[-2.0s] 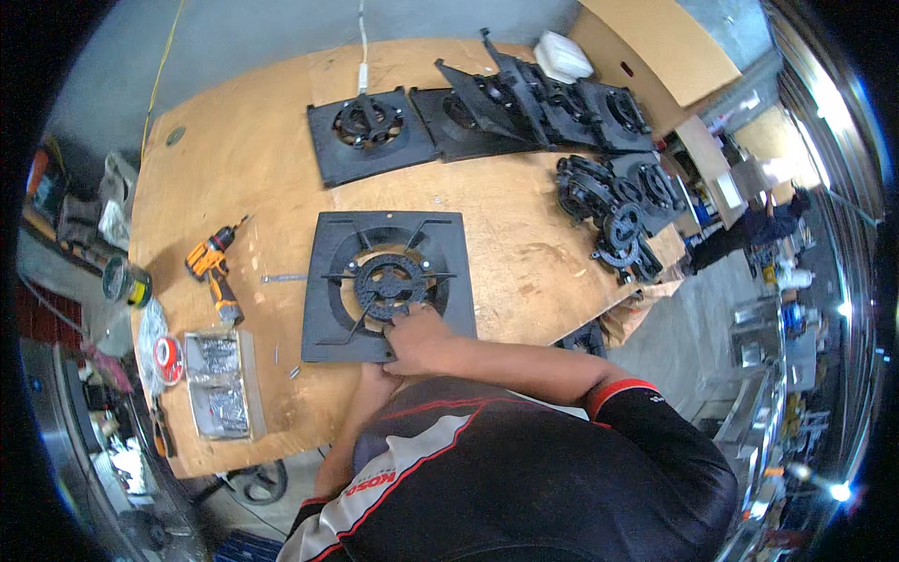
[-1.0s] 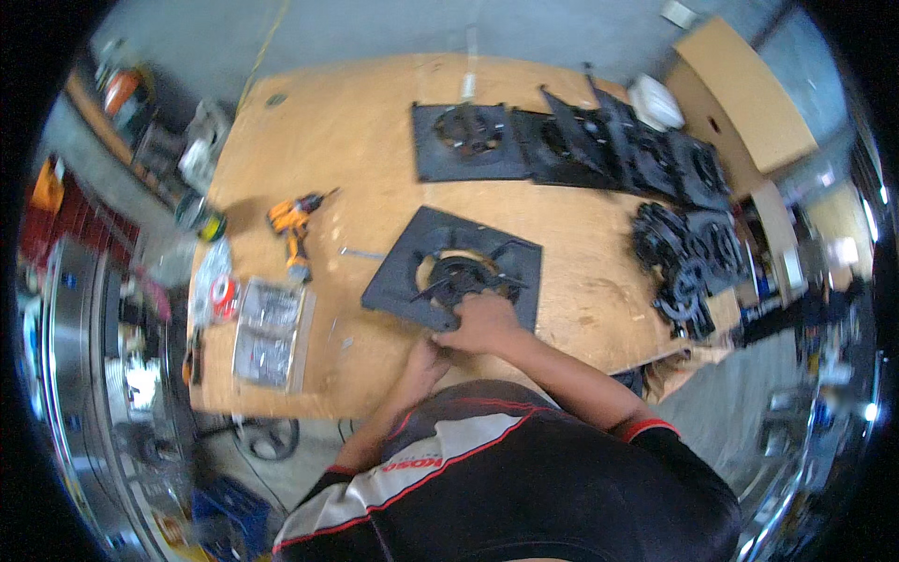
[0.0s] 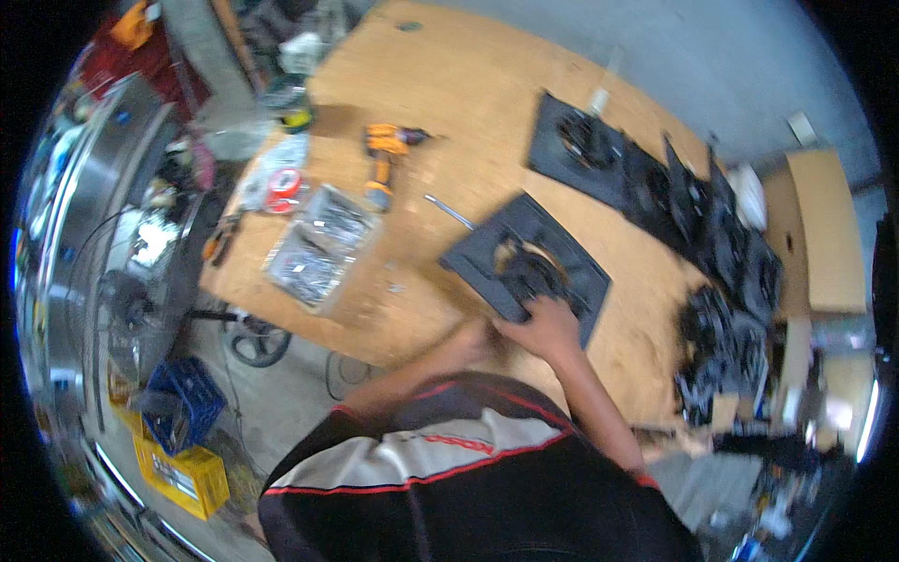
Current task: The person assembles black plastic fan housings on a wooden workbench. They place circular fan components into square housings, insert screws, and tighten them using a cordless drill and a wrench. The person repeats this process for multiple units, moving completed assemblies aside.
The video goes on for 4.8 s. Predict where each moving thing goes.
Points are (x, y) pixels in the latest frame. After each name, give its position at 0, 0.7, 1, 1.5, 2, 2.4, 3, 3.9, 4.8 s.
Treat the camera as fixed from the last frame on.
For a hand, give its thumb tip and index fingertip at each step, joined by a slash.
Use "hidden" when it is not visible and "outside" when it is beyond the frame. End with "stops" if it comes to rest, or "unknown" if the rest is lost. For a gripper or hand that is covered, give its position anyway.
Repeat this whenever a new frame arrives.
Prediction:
silver wrench: (449, 212) (449, 212) (449, 212) (449, 212) (449, 212) (449, 212) (449, 212) (445, 210) (624, 159)
left hand: (500, 316)/(514, 310) (509, 342)/(519, 327) (507, 306)/(515, 298) (504, 302)/(502, 276) (483, 300)/(482, 281) (470, 289)/(472, 274) (480, 240)/(485, 236) (431, 213)/(430, 204) (591, 169)/(579, 137)
right hand: (497, 326)/(526, 313) (504, 323)/(535, 307) (505, 324)/(535, 307) (503, 325)/(531, 314) (499, 327)/(526, 312) (497, 329)/(524, 313) (495, 331)/(523, 310) (581, 305)/(586, 297) (623, 166)/(615, 161)

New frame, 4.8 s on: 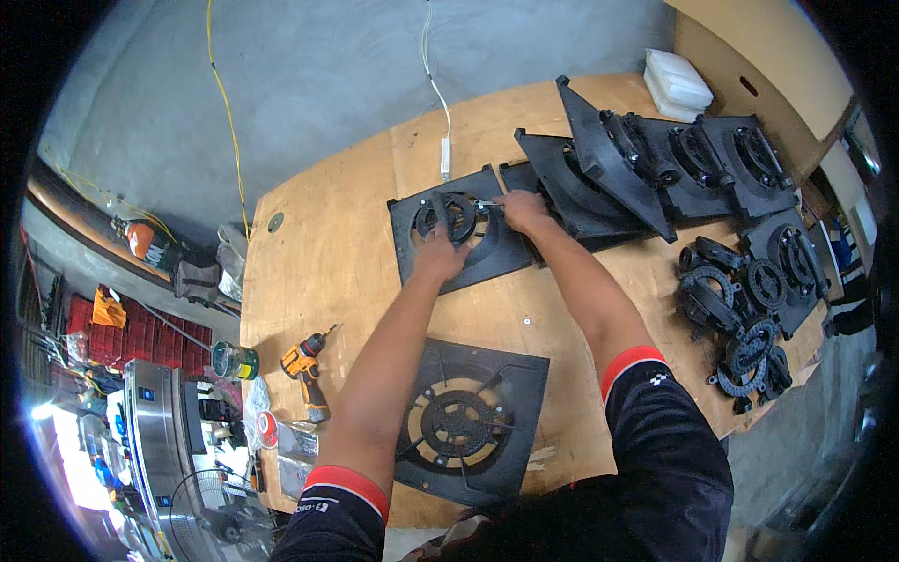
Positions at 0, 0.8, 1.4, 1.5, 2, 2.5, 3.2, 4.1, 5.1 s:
silver wrench: (493, 204) (500, 204) (490, 218) (482, 219) (498, 211) (490, 212) (493, 212) (442, 266) (441, 258)
left hand: (468, 247)/(439, 223) (476, 245)/(441, 218) (478, 240)/(443, 219) (475, 239)/(441, 220) (473, 237)/(444, 219) (470, 239)/(440, 221) (453, 235)/(434, 219) (436, 263)/(428, 250) (400, 245)/(421, 244)
right hand: (506, 204)/(499, 202) (517, 208)/(509, 205) (490, 225)/(484, 216) (482, 225)/(477, 215) (506, 215)/(496, 202) (502, 211)/(492, 209) (490, 223)/(486, 210) (445, 273)/(438, 280) (438, 266)/(429, 266)

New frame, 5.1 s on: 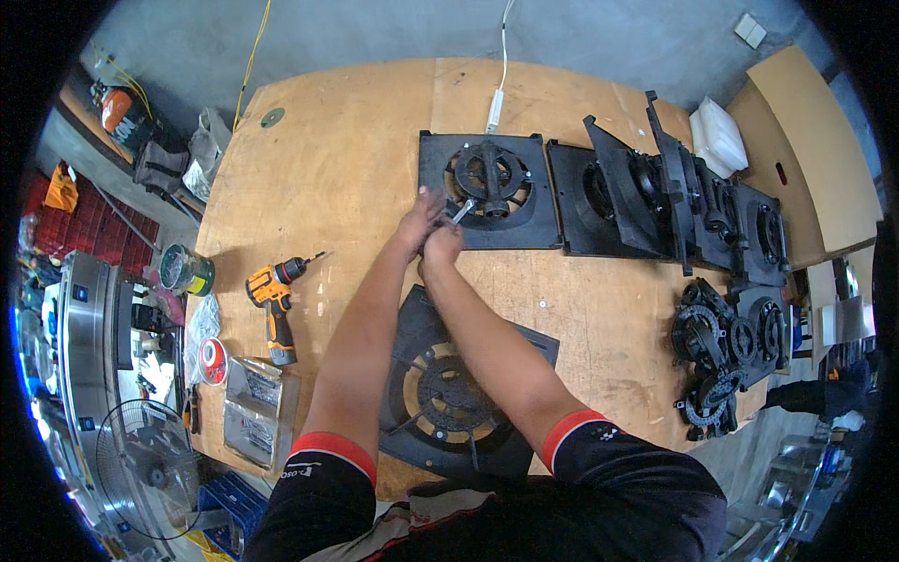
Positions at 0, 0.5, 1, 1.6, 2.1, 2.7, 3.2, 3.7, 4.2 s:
black square housing with burner pipe and corner feet: (487, 190) (476, 192) (469, 194) (472, 193) (474, 191) (470, 194) (469, 201) stops
silver wrench: (458, 216) (470, 230) (466, 227) (458, 225) (457, 223) (449, 222) (433, 215) (435, 168) (417, 172)
left hand: (415, 189)/(431, 194) (418, 192)/(433, 199) (422, 195)/(436, 201) (419, 192)/(433, 198) (414, 242)/(408, 239) (416, 254)/(415, 252) (428, 202)/(441, 215) (442, 170)/(442, 170) (440, 169)/(434, 174)
right hand: (444, 222)/(434, 220) (472, 230)/(462, 236) (472, 231)/(464, 239) (459, 232)/(449, 238) (454, 231)/(447, 229) (444, 228)/(439, 225) (442, 238)/(447, 207) (471, 210)/(483, 173) (466, 211)/(482, 175)

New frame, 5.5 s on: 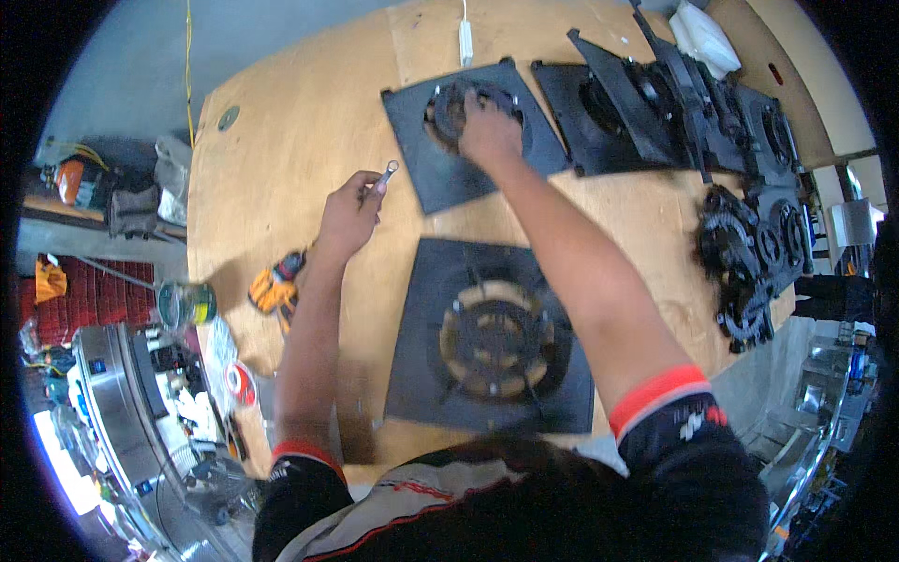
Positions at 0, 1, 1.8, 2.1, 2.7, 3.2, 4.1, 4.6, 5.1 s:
black square housing with burner ring and prongs: (493, 341) (498, 342) (515, 344) (515, 345) (515, 317) (475, 327) (471, 313) (471, 351) (465, 356)
silver wrench: (382, 183) (607, 349) (624, 352) stops
orange and black cordless drill: (277, 291) (277, 291) (277, 291) (277, 291) (277, 291) (277, 291) (247, 262) (447, 449) (443, 445)
left hand: (381, 186)/(379, 188) (502, 405)/(489, 373) (543, 410)/(530, 385) (551, 408)/(531, 380) (441, 324)/(461, 321) (414, 331)/(423, 325) (425, 337)/(434, 332) (409, 367)/(418, 349) (397, 371)/(411, 351)
right hand: (471, 128)/(474, 95) (608, 347)/(605, 330) (521, 368)/(499, 375) (523, 370)/(503, 375) (621, 270)/(614, 260) (326, 286)/(322, 266) (268, 221)/(273, 223) (491, 403)/(472, 369) (497, 419)/(486, 390)

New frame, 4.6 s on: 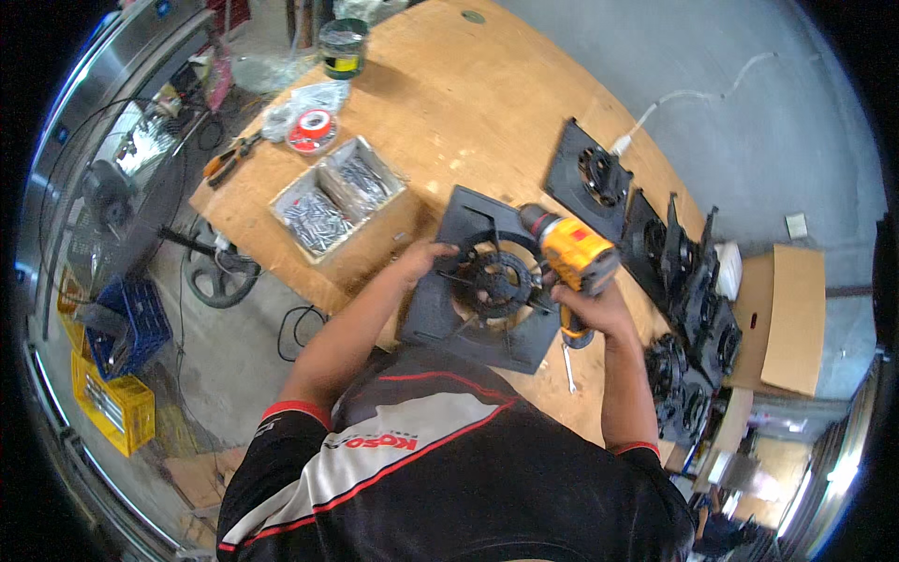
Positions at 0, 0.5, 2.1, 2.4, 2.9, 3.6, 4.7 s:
orange and black cordless drill: (575, 260) (521, 281) (497, 219) (504, 212) (505, 221) (560, 331) (522, 355)
left hand: (455, 250)/(463, 248) (458, 240)/(463, 243) (468, 226)/(467, 239) (465, 229)/(461, 243) (461, 230)/(460, 239) (430, 282)/(463, 294) (477, 314)/(491, 306)
right hand: (555, 286)/(555, 261) (521, 315)/(523, 295) (533, 251)/(521, 231) (540, 250)/(524, 232) (542, 256)/(527, 233) (560, 369)/(564, 352) (522, 384)/(533, 352)

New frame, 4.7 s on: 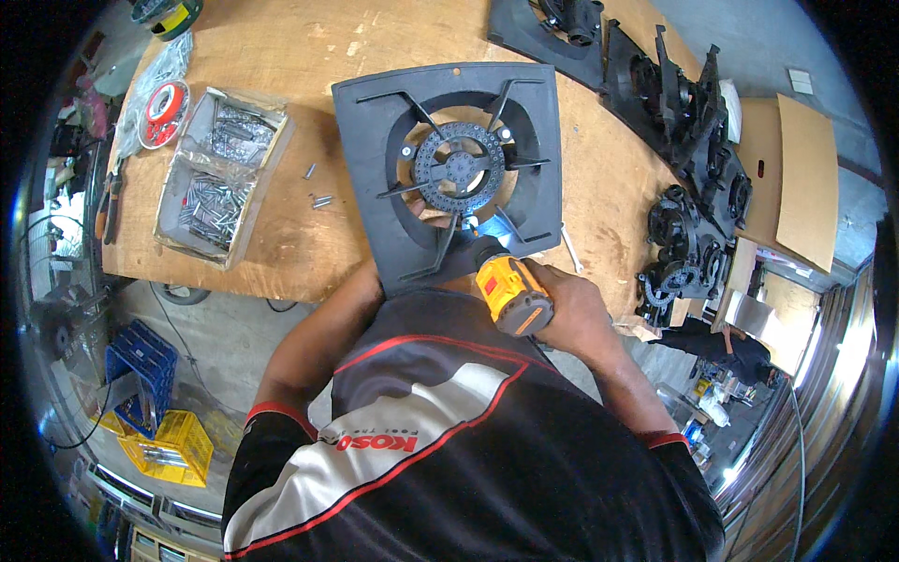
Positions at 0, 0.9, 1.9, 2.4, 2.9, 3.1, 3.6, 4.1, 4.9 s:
orange and black cordless drill: (511, 292) (516, 293) (514, 287) (524, 253) (548, 212) (545, 208) (545, 199) (546, 197) (590, 235)
left hand: (443, 224)/(458, 205) (434, 208)/(447, 199) (386, 195)/(406, 185) (372, 128)/(360, 98) (504, 83)/(489, 104) (521, 69)/(509, 105) (536, 61)/(516, 115) (534, 72)/(521, 113) (463, 109)/(447, 101)
right hand: (521, 308)/(525, 260) (536, 300)/(529, 252) (540, 299)/(536, 262) (524, 282)/(531, 244) (538, 247)/(541, 220) (536, 239)/(541, 214) (556, 224)/(557, 189) (566, 220)/(562, 189) (591, 254)/(598, 213)

